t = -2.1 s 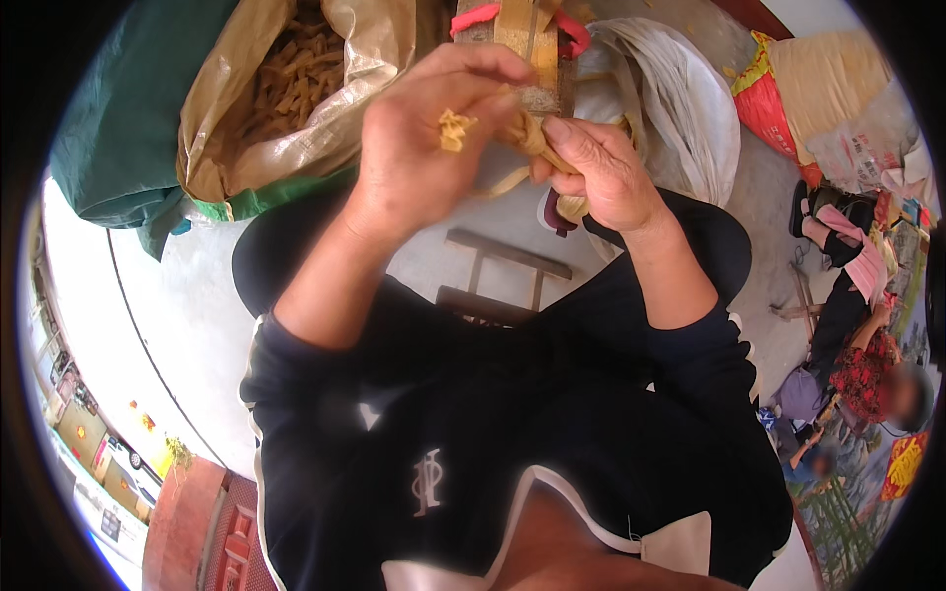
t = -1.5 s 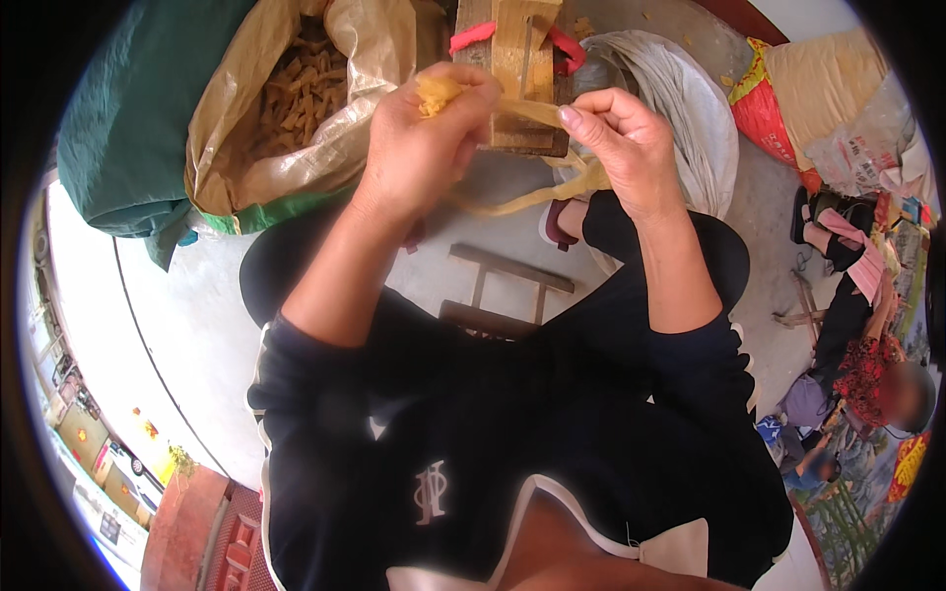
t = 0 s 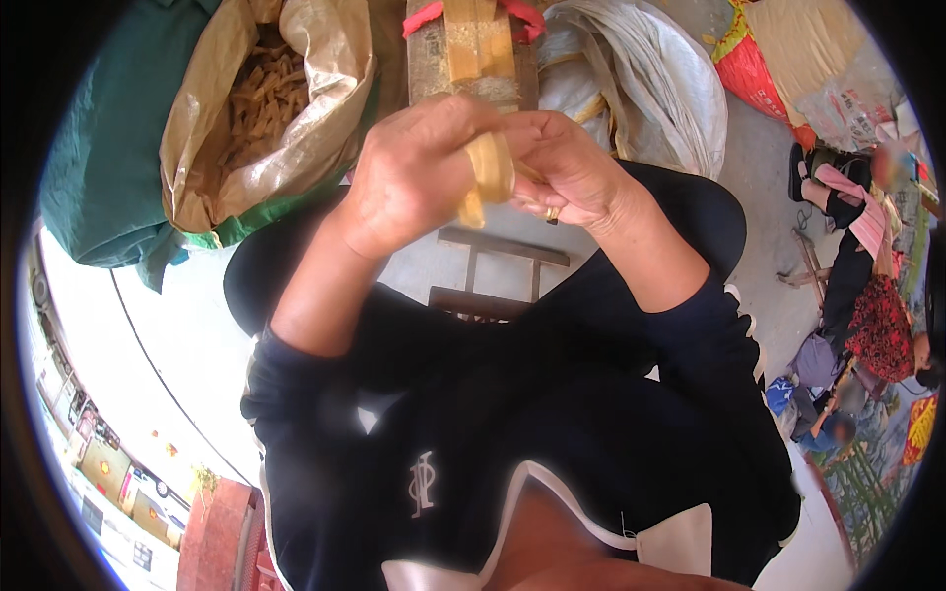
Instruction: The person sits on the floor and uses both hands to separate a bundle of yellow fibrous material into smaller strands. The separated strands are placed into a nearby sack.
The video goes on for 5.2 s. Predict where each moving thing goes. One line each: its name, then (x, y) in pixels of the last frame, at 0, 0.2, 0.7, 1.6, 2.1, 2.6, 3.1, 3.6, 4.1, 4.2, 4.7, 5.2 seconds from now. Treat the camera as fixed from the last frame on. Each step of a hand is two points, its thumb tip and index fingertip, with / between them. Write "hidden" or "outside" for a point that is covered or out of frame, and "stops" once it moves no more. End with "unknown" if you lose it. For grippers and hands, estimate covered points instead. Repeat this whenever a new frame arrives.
long yellow fibrous strip: (492, 165) (480, 116) (491, 151) (495, 57) (474, 120) (510, 137) (489, 114) (489, 137) (489, 122) (491, 98) (552, 65) (530, 199)
bunch of knotted yellow pieces: (471, 207) (465, 155) (467, 158) (410, 62) (434, 100) (475, 169) (469, 142) (414, 126) (404, 106) (390, 92) (383, 57) (492, 195)
left hand: (491, 163)/(506, 140) (489, 128)/(494, 91) (458, 135)/(475, 120) (456, 56)/(450, 62) (475, 89)/(482, 97) (506, 169)/(526, 144) (473, 130)/(489, 95) (457, 108)/(466, 106) (466, 103)/(462, 101) (451, 84)/(448, 83) (430, 45)/(425, 52) (556, 217)/(550, 241)
right hand: (496, 154)/(482, 170) (519, 96)/(503, 101) (489, 111)/(485, 146) (510, 56)/(527, 49) (478, 132)/(495, 123) (513, 108)/(511, 115) (512, 101)/(495, 107) (500, 117)/(502, 166) (504, 115)/(506, 141) (515, 95)/(520, 109) (510, 60)/(527, 58) (529, 79)/(530, 88)

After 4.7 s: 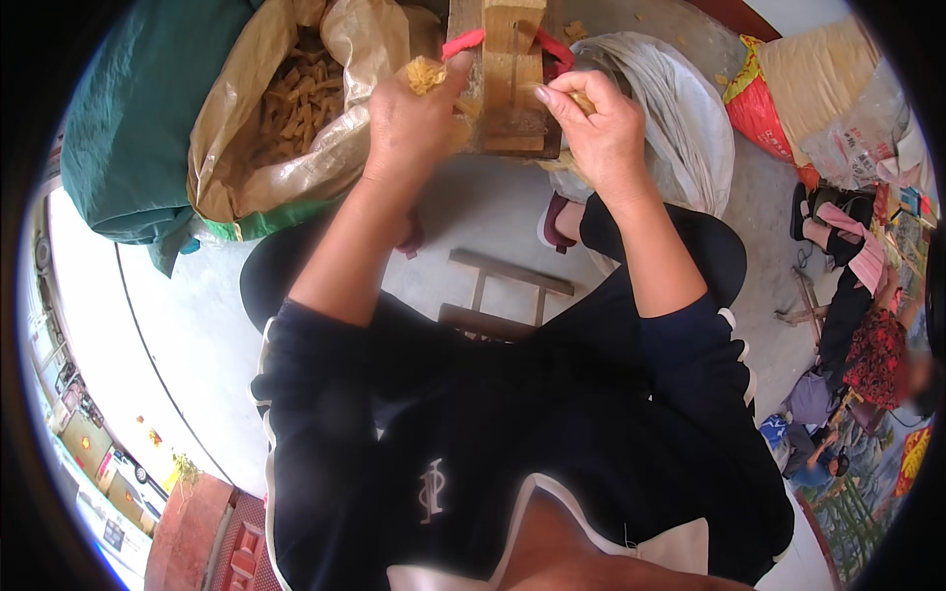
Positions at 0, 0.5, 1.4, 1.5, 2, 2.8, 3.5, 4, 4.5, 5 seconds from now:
long yellow fibrous strip: (579, 102) (551, 224) (516, 158) (512, 164) (508, 187) (576, 106) (534, 144) (538, 151) (516, 164) (515, 159)
bunch of knotted yellow pieces: (424, 75) (518, 217) (505, 181) (466, 150) (460, 127) (433, 80) (511, 173) (511, 148) (388, 113) (445, 117)
left hand: (470, 71)/(462, 76) (576, 242)/(566, 265) (495, 165)/(507, 149) (492, 138)/(500, 135) (508, 129)/(502, 120) (487, 67)/(482, 68) (508, 169)/(531, 137) (511, 168)/(534, 136) (461, 103)/(482, 111) (507, 124)/(504, 122)
right hand: (541, 94)/(557, 93) (560, 114)/(559, 122) (512, 157)/(522, 172) (518, 146)/(522, 181) (530, 136)/(527, 179) (536, 100)/(557, 97) (532, 147)/(515, 152) (543, 137)/(535, 140) (540, 151)/(530, 207) (531, 150)/(526, 198)

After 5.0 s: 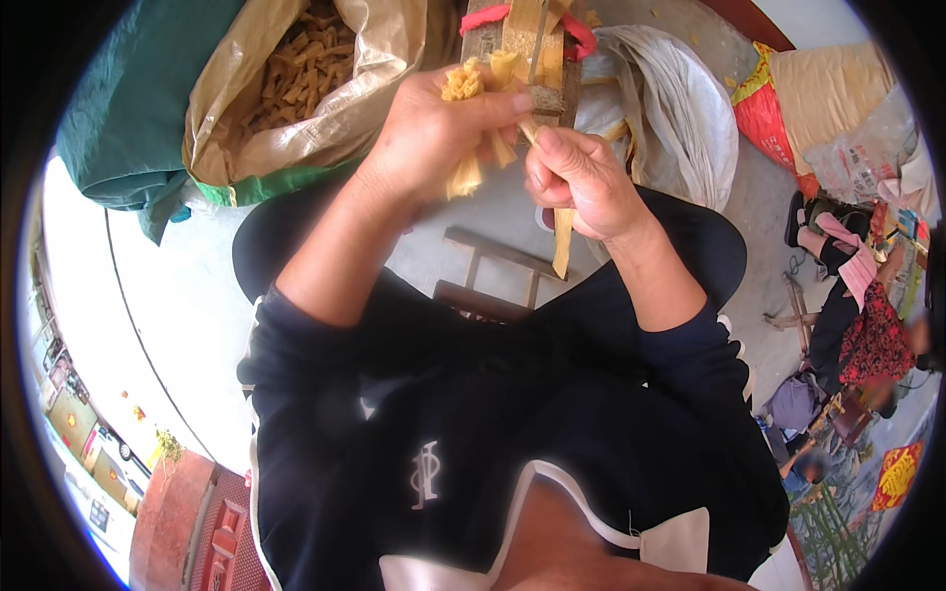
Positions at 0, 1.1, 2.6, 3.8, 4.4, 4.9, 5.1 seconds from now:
long yellow fibrous strip: (532, 133) (574, 134) (531, 130) (542, 72) (575, 74) (521, 116) (540, 138)
bunch of knotted yellow pieces: (463, 86) (501, 126) (520, 154) (454, 60) (471, 60) (464, 68) (515, 119)
left hand: (527, 97)/(523, 96) (522, 131)/(518, 121) (510, 142)/(529, 125) (503, 64)/(499, 61) (506, 66)/(508, 62) (506, 83)/(503, 75) (546, 137)/(536, 119)
right hand: (549, 125)/(540, 173) (533, 140)/(555, 128) (529, 145)/(534, 141) (568, 71)/(570, 71) (601, 74)/(569, 58) (554, 106)/(543, 104) (556, 102)/(547, 104)

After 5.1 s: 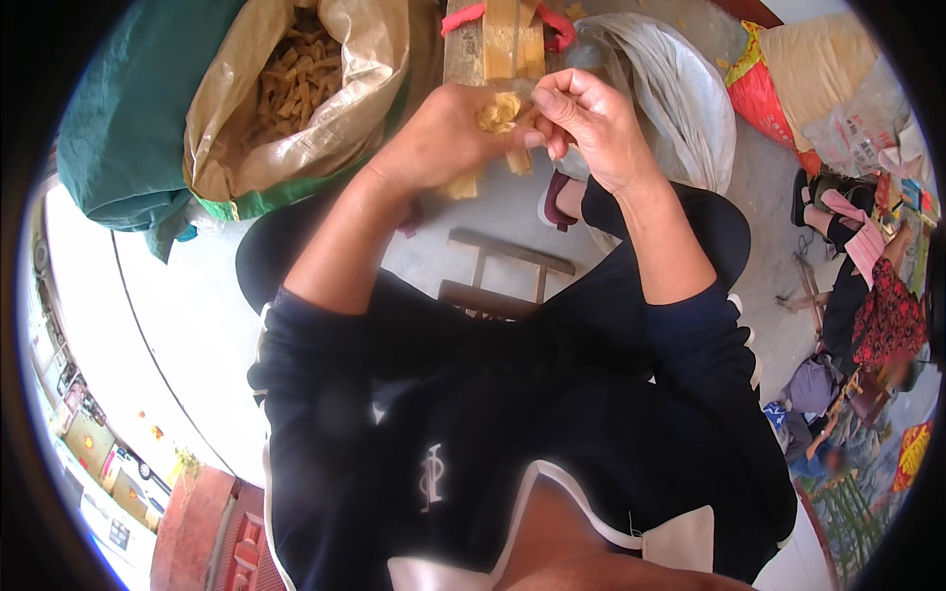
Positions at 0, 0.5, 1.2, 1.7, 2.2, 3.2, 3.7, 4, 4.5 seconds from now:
long yellow fibrous strip: (526, 130) (539, 121) (536, 57) (502, 91) (449, 76) (492, 74) (504, 64) (442, 54) hidden
bunch of knotted yellow pieces: (500, 114) (490, 125) (414, 61) hidden hidden hidden hidden hidden hidden
left hand: (532, 129)/(522, 112) (528, 131)/(529, 127) (454, 53)/(452, 44) (434, 35)/(424, 27) (468, 49)/(502, 55) (504, 61)/(503, 72) (496, 62)/(491, 67) (482, 57)/(469, 61) (412, 22)/(415, 3)
right hand: (539, 93)/(531, 97) (552, 86)/(546, 96) (559, 83)/(550, 93) (531, 110)/(524, 112) (488, 126)/(482, 126) (534, 76)/(529, 75) (526, 66)/(528, 60) (556, 51)/(560, 49) (595, 55)/(594, 53)

